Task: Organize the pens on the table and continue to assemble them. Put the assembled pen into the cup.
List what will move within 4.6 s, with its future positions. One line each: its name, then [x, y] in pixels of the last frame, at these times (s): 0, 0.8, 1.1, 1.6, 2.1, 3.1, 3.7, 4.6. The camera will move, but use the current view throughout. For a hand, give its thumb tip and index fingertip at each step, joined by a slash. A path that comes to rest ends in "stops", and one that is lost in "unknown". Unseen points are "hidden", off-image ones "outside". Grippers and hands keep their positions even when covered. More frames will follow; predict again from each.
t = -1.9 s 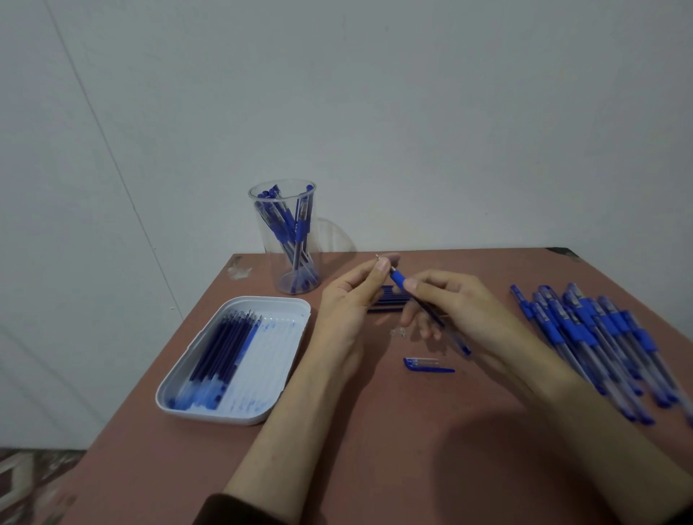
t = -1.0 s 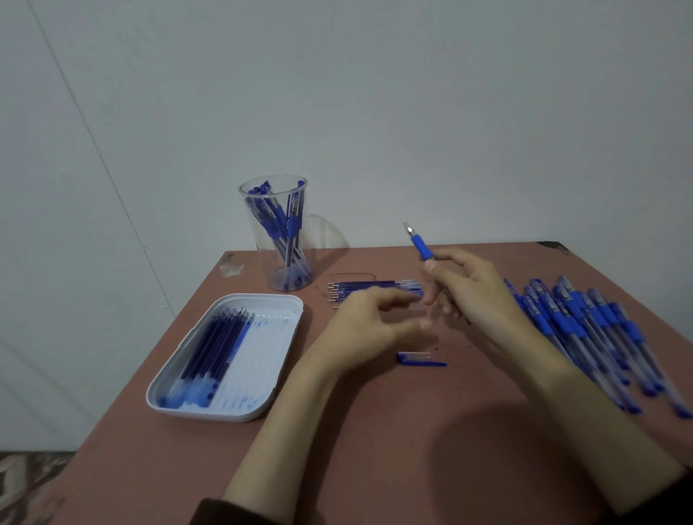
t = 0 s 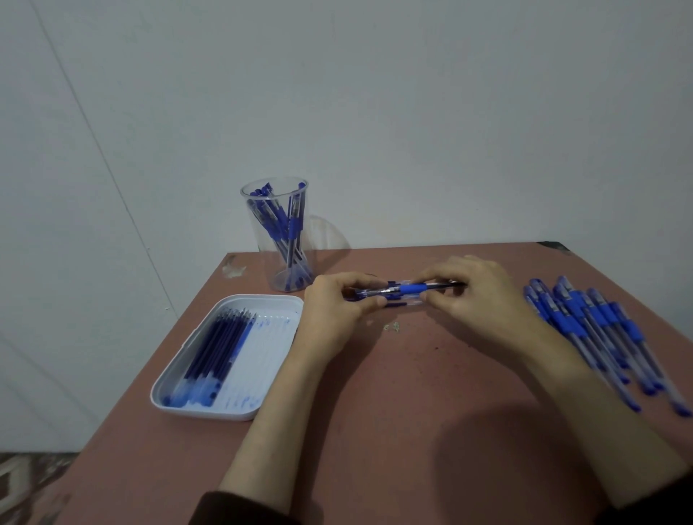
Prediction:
blue gel pen: [429, 287] [425, 295] [421, 294] [244, 129] [283, 214] hidden hidden hidden
clear pen cap with blue clip: [370, 293] [375, 301] [374, 297] [213, 92] hidden hidden hidden hidden
blue gel pen: [525, 315] [525, 315] [525, 315] [525, 315] [525, 315] hidden [517, 307] [446, 303]
clear pen cap with blue clip: hidden hidden hidden hidden hidden hidden [490, 262] [397, 294]
left hand: [383, 298]/[384, 282] [391, 308]/[392, 289] [388, 302]/[388, 285] [232, 106]/[223, 76] [275, 172]/[276, 169] [401, 295]/[411, 286] [392, 294]/[401, 286] [388, 291]/[393, 281]
right hand: [424, 291]/[407, 280] [409, 300]/[398, 292] [406, 299]/[392, 291] [378, 295]/[382, 254] [372, 308]/[375, 271] [509, 272]/[519, 260] [490, 255]/[496, 277] [388, 298]/[389, 290]

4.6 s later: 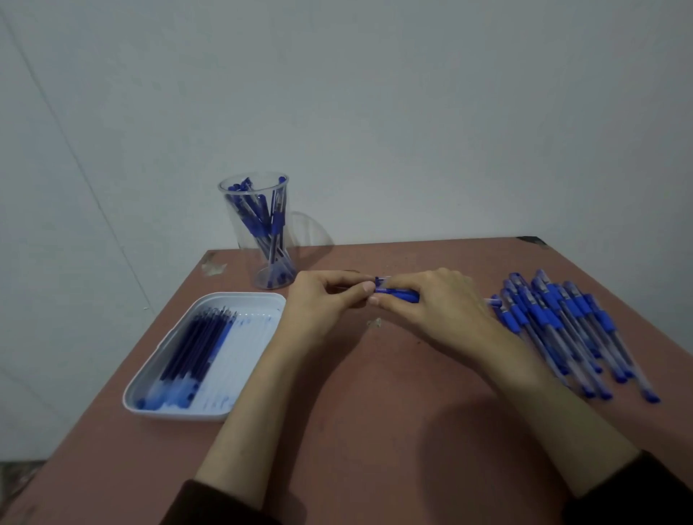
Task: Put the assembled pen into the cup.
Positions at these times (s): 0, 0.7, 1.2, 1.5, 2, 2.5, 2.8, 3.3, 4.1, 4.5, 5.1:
blue gel pen: [424, 297] [414, 291] [392, 289] [404, 281] [411, 288] [437, 277] [433, 280] [449, 275] [467, 276] [435, 285] [403, 301]
clear pen cap with blue clip: [379, 289] [395, 366] stops
silver pen tip cone: hidden [380, 261] [359, 262] [379, 252] [354, 270] [397, 331] stops
blue ink refill: hidden hidden hidden hidden hidden hidden hidden [389, 281] [370, 299] [362, 316] [362, 316]
left hand: [370, 286]/[375, 277] [377, 271]/[388, 276] [373, 263]/[377, 266] [361, 256]/[366, 248] [363, 265]/[361, 252] [401, 336]/[406, 316] [406, 323]/[402, 296] [372, 287]/[373, 282] [340, 290]/[345, 283] [313, 277]/[316, 267] [222, 333]/[213, 344]
right hand: [370, 293]/[371, 285] [392, 272]/[381, 285] [370, 275]/[361, 283] [387, 266]/[380, 271] [380, 287]/[378, 281] [407, 270]/[408, 265] [402, 274]/[402, 269] [420, 281]/[411, 275] [437, 272]/[433, 271] [404, 285]/[398, 280] [382, 301]/[378, 295]

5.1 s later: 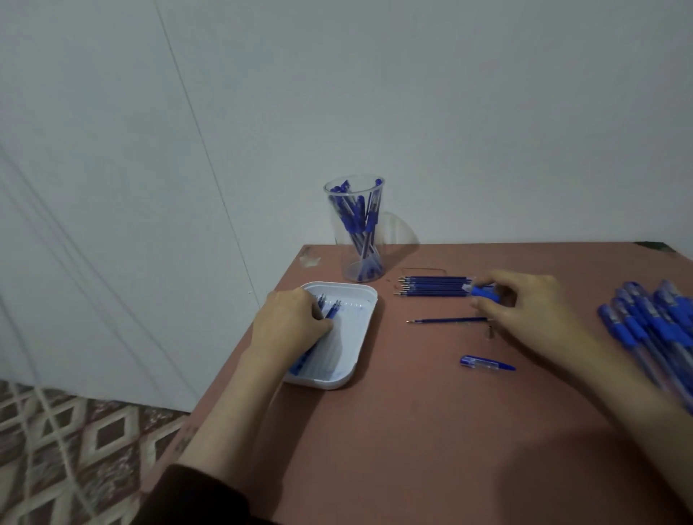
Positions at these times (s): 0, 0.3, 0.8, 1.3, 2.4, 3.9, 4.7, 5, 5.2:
blue gel pen: [504, 299] [495, 317] [493, 305] [494, 296] [516, 284] [512, 276] [508, 288] [501, 290] [500, 289]
silver pen tip cone: [491, 331] [491, 331] [491, 331] [491, 331] [491, 331] [491, 331] [435, 267] [447, 271] [454, 269]
blue ink refill: [449, 320] [448, 329] [438, 298] [437, 297] hidden hidden hidden hidden hidden
blue ink refill: hidden hidden [318, 329] [327, 278] [418, 260] [509, 271] [500, 286] hidden hidden
left hand: [322, 317]/[314, 325] [320, 314]/[317, 317] [317, 314]/[313, 315] [329, 265]/[332, 262] [408, 252]/[407, 252] [475, 293]/[480, 274] [427, 260]/[436, 268] [438, 263]/[448, 271] [447, 261]/[455, 269]
right hand: [473, 300]/[469, 294] [473, 327]/[462, 328] [467, 310]/[461, 315] [469, 299]/[462, 305] [488, 272]/[475, 269] [492, 255]/[483, 243] [476, 283]/[465, 277] stops

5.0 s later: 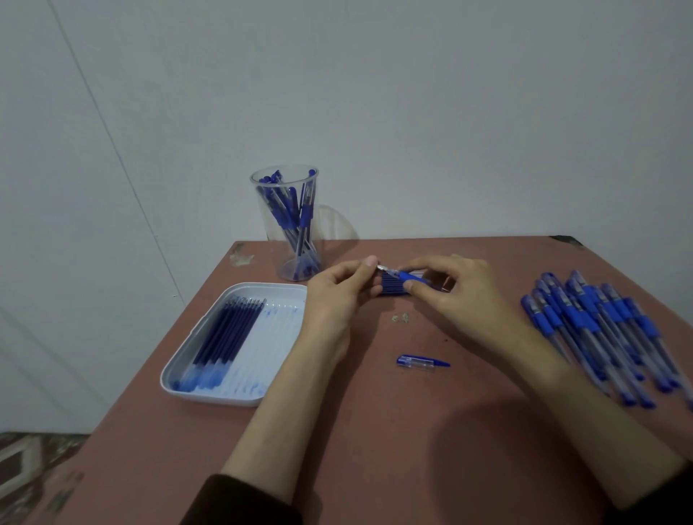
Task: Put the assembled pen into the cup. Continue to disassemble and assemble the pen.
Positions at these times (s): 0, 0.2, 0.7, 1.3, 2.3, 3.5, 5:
blue gel pen: [435, 286] [434, 285] [423, 295] [423, 291] [409, 279] [456, 252] [429, 285]
clear pen cap with blue clip: [421, 362] [421, 362] [421, 362] [421, 362] [421, 362] [376, 286] [382, 273]
silver pen tip cone: [382, 268] [388, 265] [382, 260] [386, 249] [360, 250] [409, 224] hidden
left hand: [374, 260]/[384, 267] [383, 257]/[391, 265] [389, 256]/[375, 238] [393, 254]/[378, 233] [363, 245]/[344, 234] [390, 294]/[389, 280] [384, 281]/[389, 258]
right hand: [406, 282]/[396, 272] [406, 278]/[397, 270] [399, 271]/[385, 274] [404, 264]/[391, 276] [399, 278]/[398, 276] [445, 252]/[445, 250] [425, 287]/[424, 287]

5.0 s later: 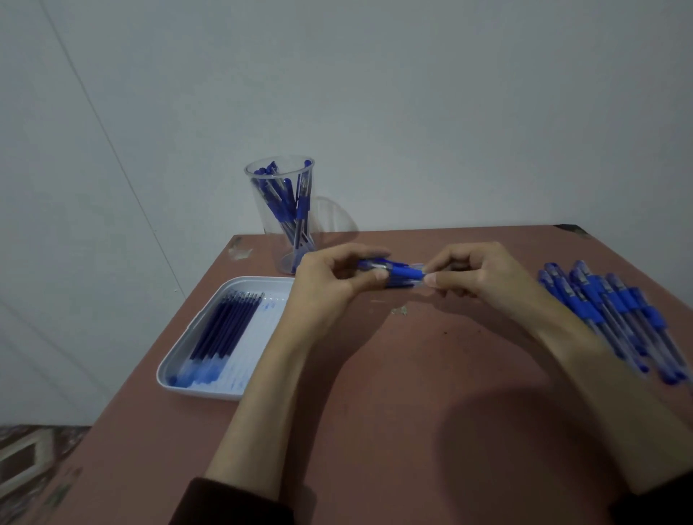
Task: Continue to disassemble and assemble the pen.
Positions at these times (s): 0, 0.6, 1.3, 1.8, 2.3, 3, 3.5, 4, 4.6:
blue gel pen: [427, 277] [252, 96] [296, 197] hidden hidden hidden hidden hidden hidden
clear pen cap with blue clip: [379, 266] [222, 43] hidden hidden hidden hidden hidden hidden hidden
blue gel pen: hidden hidden hidden hidden [547, 313] [478, 302] [458, 289] [465, 284] [479, 276]
clear pen cap with blue clip: hidden hidden hidden hidden hidden [433, 270] [408, 277] [380, 274] [440, 352]
silver pen tip cone: hidden hidden hidden hidden hidden hidden hidden [416, 270] [433, 256]
left hand: [381, 274]/[386, 250] [224, 59]/[219, 20] [294, 146]/[268, 184] [392, 216]/[394, 214] [407, 278]/[416, 260] [382, 259]/[389, 248] [387, 250]/[393, 242] [403, 266]/[410, 259] [438, 343]/[432, 339]
right hand: [423, 280]/[422, 280] [391, 278]/[389, 269] [389, 287]/[386, 282] [450, 265]/[445, 260] [523, 283]/[516, 273] [427, 277]/[409, 257] [405, 283]/[400, 283] [403, 272]/[393, 256] [443, 268]/[444, 264]

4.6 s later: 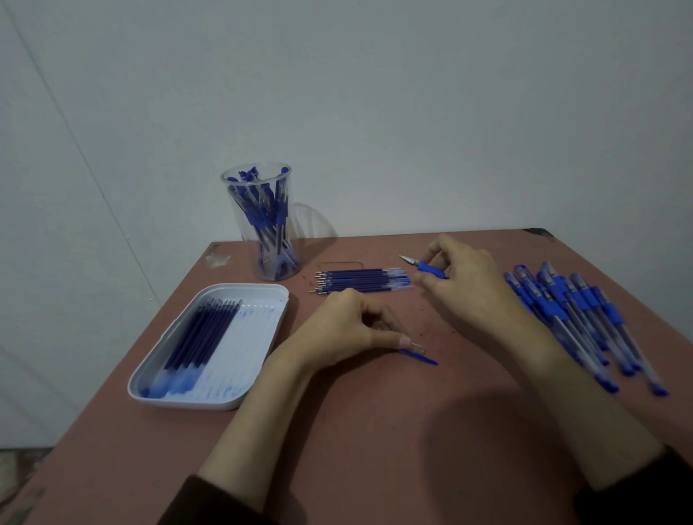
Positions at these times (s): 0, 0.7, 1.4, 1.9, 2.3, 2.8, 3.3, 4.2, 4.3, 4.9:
blue gel pen: [453, 278] [408, 304] [409, 294] [431, 285] [450, 271] [435, 285] [448, 277] [459, 278] [454, 280] [426, 295]
silver pen tip cone: [408, 260] [365, 256] [369, 255] [343, 259] [388, 325] stops
blue ink refill: hidden hidden hidden hidden hidden [423, 285] [383, 289] [375, 290] [376, 291] [352, 294]
left hand: [414, 344]/[409, 340] [372, 259]/[381, 260] [369, 262]/[362, 238] [347, 253]/[350, 258] [389, 333]/[401, 309] [386, 285]/[390, 275] [373, 290]/[376, 287] [349, 282]/[348, 266] [351, 283]/[348, 265] [228, 297]/[225, 285]
right hand: [418, 271]/[419, 267] [377, 267]/[372, 283] [376, 268]/[375, 272] [387, 280]/[393, 274] [410, 261]/[416, 259] [395, 293]/[390, 283] [416, 288]/[403, 286] [425, 287]/[416, 282] [423, 288]/[413, 283] [393, 299]/[384, 293]

